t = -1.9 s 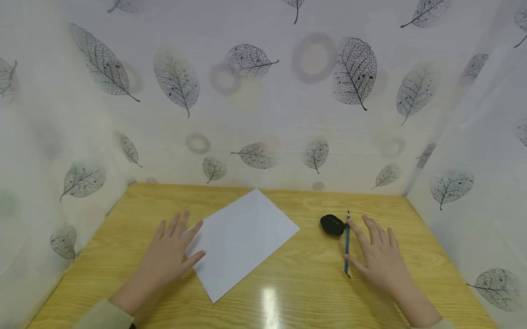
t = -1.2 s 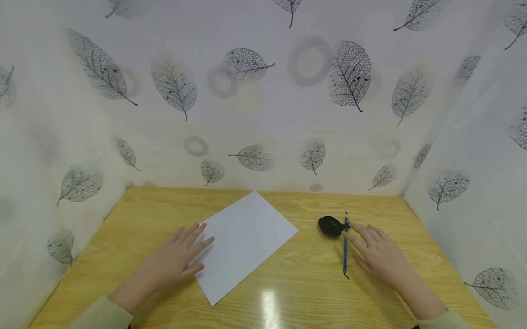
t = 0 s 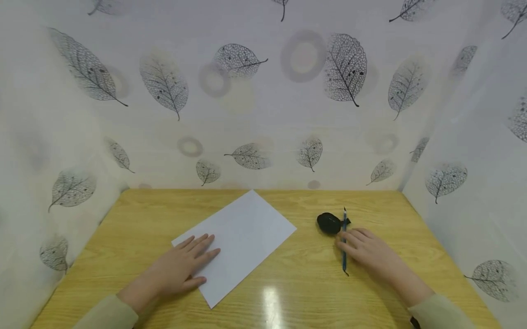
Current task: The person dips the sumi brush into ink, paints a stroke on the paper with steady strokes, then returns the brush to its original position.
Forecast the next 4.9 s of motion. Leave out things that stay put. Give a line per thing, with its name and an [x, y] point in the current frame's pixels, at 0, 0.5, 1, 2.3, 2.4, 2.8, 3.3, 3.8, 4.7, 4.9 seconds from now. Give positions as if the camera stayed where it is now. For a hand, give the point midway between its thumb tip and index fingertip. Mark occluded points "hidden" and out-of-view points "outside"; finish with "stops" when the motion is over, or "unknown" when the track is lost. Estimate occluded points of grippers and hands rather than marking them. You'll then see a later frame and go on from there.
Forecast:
white paper sheet: [234, 243] [235, 243] [237, 245] [243, 246] [243, 246] [244, 243] [251, 241] [258, 240] [265, 242] [265, 242]
blue sumi brush: [344, 240] [344, 240] [345, 240] [345, 236] [345, 235] [347, 229] [354, 221] [354, 219] [350, 213] [348, 213]
right hand: [344, 248] [345, 249] [346, 248] [346, 242] [346, 241] [347, 233] [355, 222] [352, 215] [351, 211] [350, 211]

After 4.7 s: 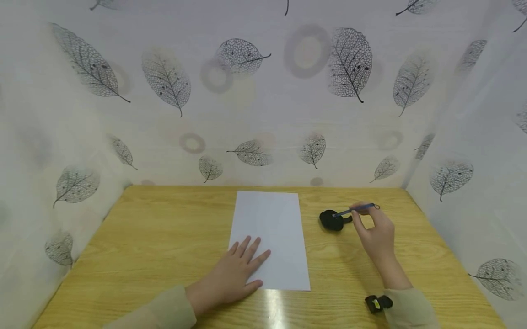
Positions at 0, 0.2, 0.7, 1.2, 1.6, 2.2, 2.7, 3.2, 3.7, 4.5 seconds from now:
blue sumi brush: [353, 210] [352, 211] [358, 212] [359, 211] [364, 210] [371, 209] [375, 209] [376, 209] [372, 209] [370, 209]
right hand: [354, 209] [353, 209] [357, 212] [358, 209] [366, 207] [373, 207] [378, 207] [378, 206] [374, 205] [371, 205]

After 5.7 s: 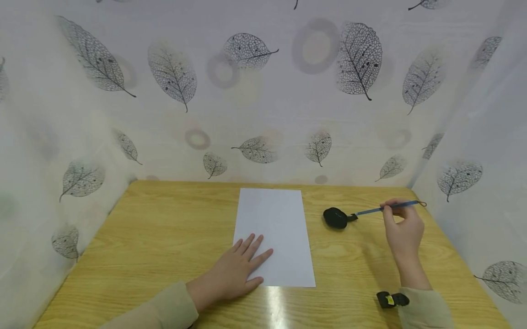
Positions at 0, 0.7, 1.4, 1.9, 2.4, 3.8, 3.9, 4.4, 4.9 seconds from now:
blue sumi brush: [386, 208] [376, 203] [349, 199] [329, 200] [316, 199] [290, 207] [287, 207] [280, 208] [278, 209]
right hand: [389, 205] [377, 200] [351, 197] [332, 197] [318, 196] [290, 203] [287, 204] [281, 206] [278, 206]

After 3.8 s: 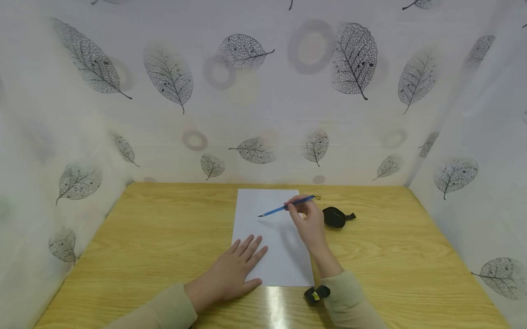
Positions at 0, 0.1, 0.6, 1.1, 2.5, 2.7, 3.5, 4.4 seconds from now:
blue sumi brush: [287, 207] [285, 207] [278, 208] [276, 209] [275, 212] [275, 212] [281, 210] [296, 210]
right hand: [288, 203] [285, 204] [278, 206] [276, 206] [275, 210] [275, 211] [281, 209] [296, 208]

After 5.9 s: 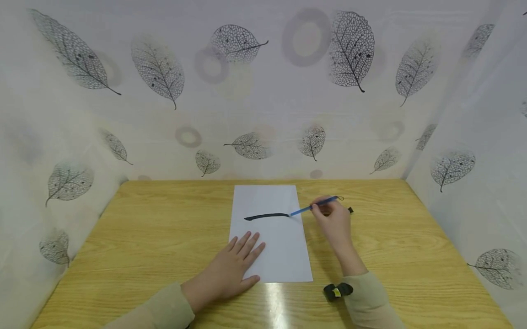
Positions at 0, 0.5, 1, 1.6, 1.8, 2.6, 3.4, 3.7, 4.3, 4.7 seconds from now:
blue sumi brush: [311, 207] [313, 208] [314, 207] [314, 208] [314, 207] [316, 204] [318, 205] [320, 204] [325, 205] [329, 207]
right hand: [312, 206] [315, 206] [316, 205] [316, 205] [315, 205] [317, 202] [320, 203] [322, 203] [325, 204] [329, 206]

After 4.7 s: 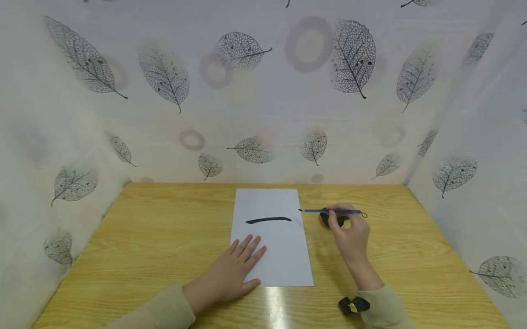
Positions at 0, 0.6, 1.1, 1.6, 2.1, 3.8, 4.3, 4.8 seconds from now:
blue sumi brush: [330, 211] [334, 215] [338, 216] [341, 219] [343, 219] [346, 228] stops
right hand: [330, 210] [334, 214] [337, 217] [338, 220] [341, 222] [346, 231] [346, 233] [346, 237]

